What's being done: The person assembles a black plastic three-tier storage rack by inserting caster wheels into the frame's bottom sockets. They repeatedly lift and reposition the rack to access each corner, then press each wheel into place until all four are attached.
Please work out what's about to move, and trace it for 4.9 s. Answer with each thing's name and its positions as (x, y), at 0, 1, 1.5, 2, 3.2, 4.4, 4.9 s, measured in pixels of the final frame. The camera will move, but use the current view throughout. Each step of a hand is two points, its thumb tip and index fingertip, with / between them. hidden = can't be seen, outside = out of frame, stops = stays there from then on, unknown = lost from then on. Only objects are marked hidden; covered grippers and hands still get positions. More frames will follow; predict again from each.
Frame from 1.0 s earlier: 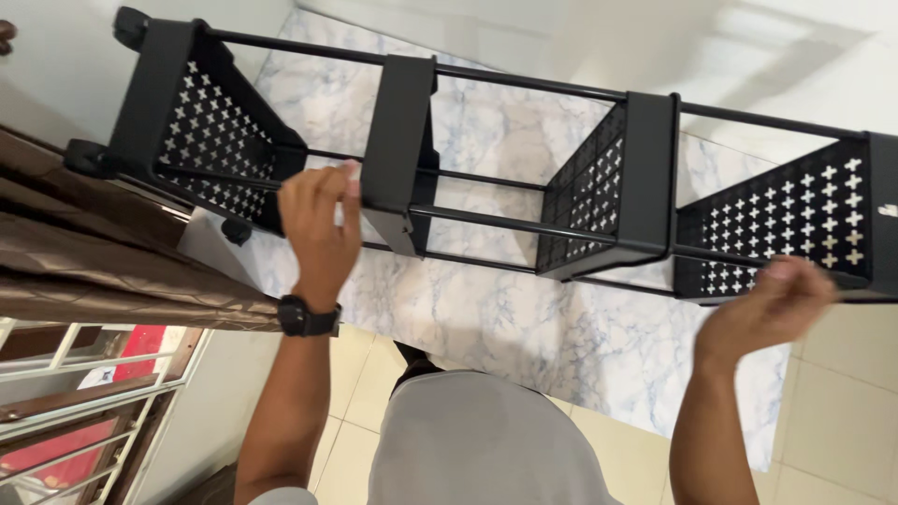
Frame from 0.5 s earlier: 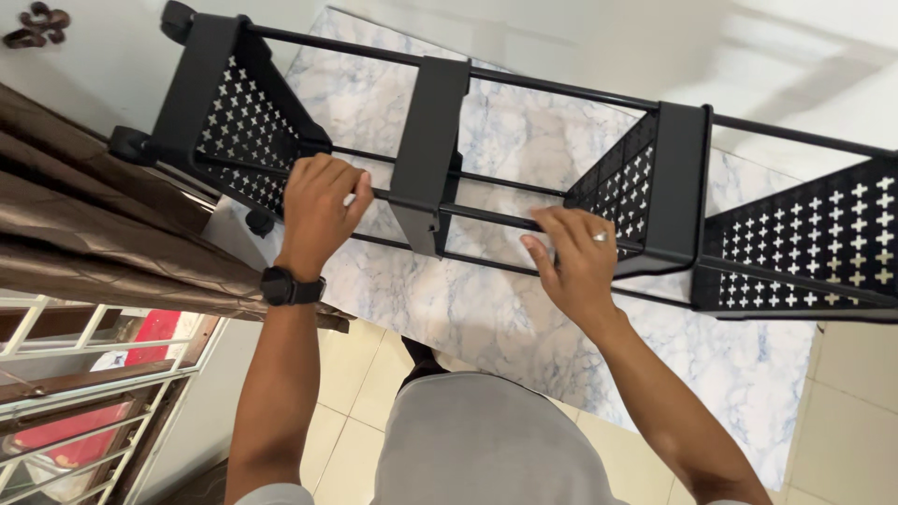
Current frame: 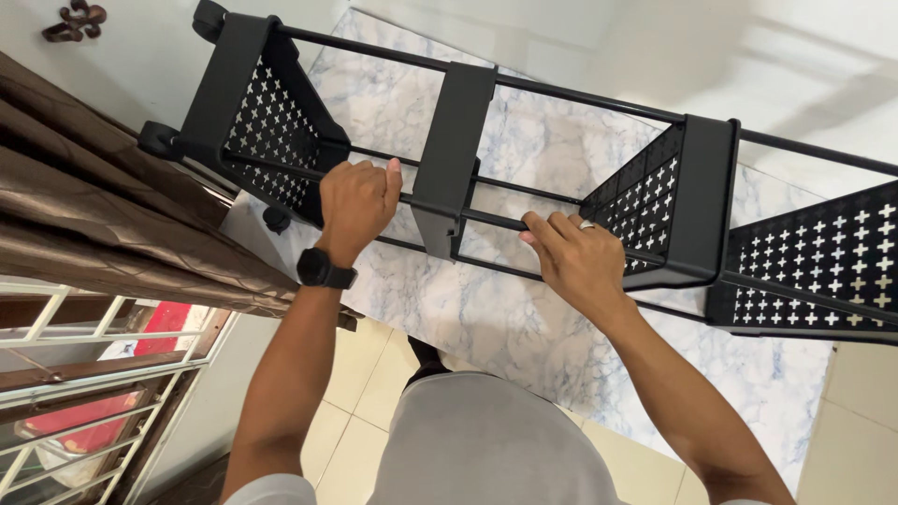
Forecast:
black plastic tiered storage rack with caster wheels: (540, 192) (534, 186) (532, 187) (539, 187) (549, 186) (551, 199) (569, 183)
left hand: (398, 161)/(382, 194) (185, 144)/(204, 148) (193, 127)/(203, 149) (205, 161)/(181, 166) (378, 152)/(373, 155) (461, 211)/(432, 178) (483, 179)/(455, 162)
right hand: (522, 232)/(530, 221) (526, 224)/(527, 204) (524, 226)/(524, 209) (557, 253)/(564, 232) (770, 278)/(774, 273) (646, 253)/(649, 244) (666, 194)/(654, 200)

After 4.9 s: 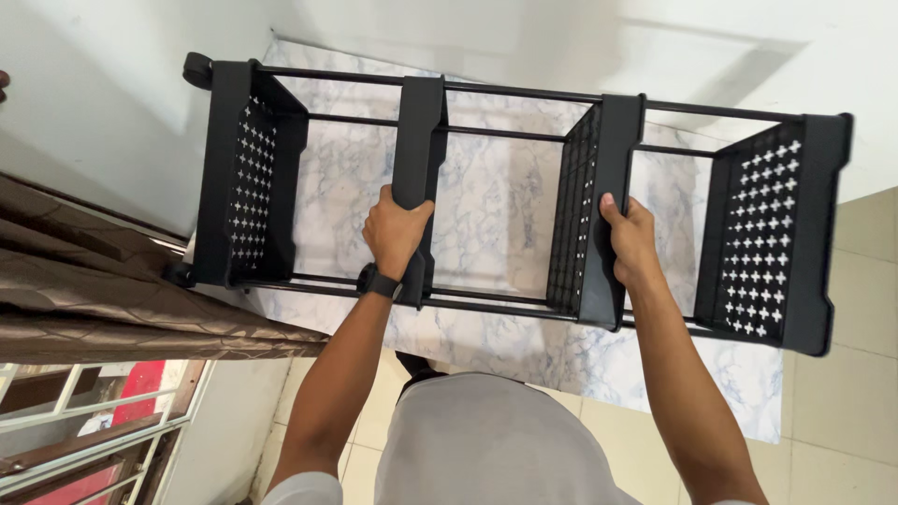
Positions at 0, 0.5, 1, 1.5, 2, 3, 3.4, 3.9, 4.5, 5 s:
black plastic tiered storage rack with caster wheels: (512, 201) (517, 183) (519, 173) (513, 171) (511, 172) (512, 175) (509, 178) (505, 179) (493, 178) (490, 176)
left hand: (429, 207)/(401, 193) (443, 182)/(418, 175) (448, 163)/(420, 158) (456, 168)/(445, 145) (539, 266)/(521, 265) (385, 210)/(379, 218) (381, 215)/(369, 244) (386, 219)/(383, 222) (389, 328)/(397, 329) (375, 319)/(379, 326)
right hand: (606, 198)/(597, 204) (608, 177)/(599, 183) (603, 157)/(596, 164) (610, 212)/(618, 202) (627, 278)/(628, 268) (542, 278)/(541, 264) (491, 260)/(496, 253) stops

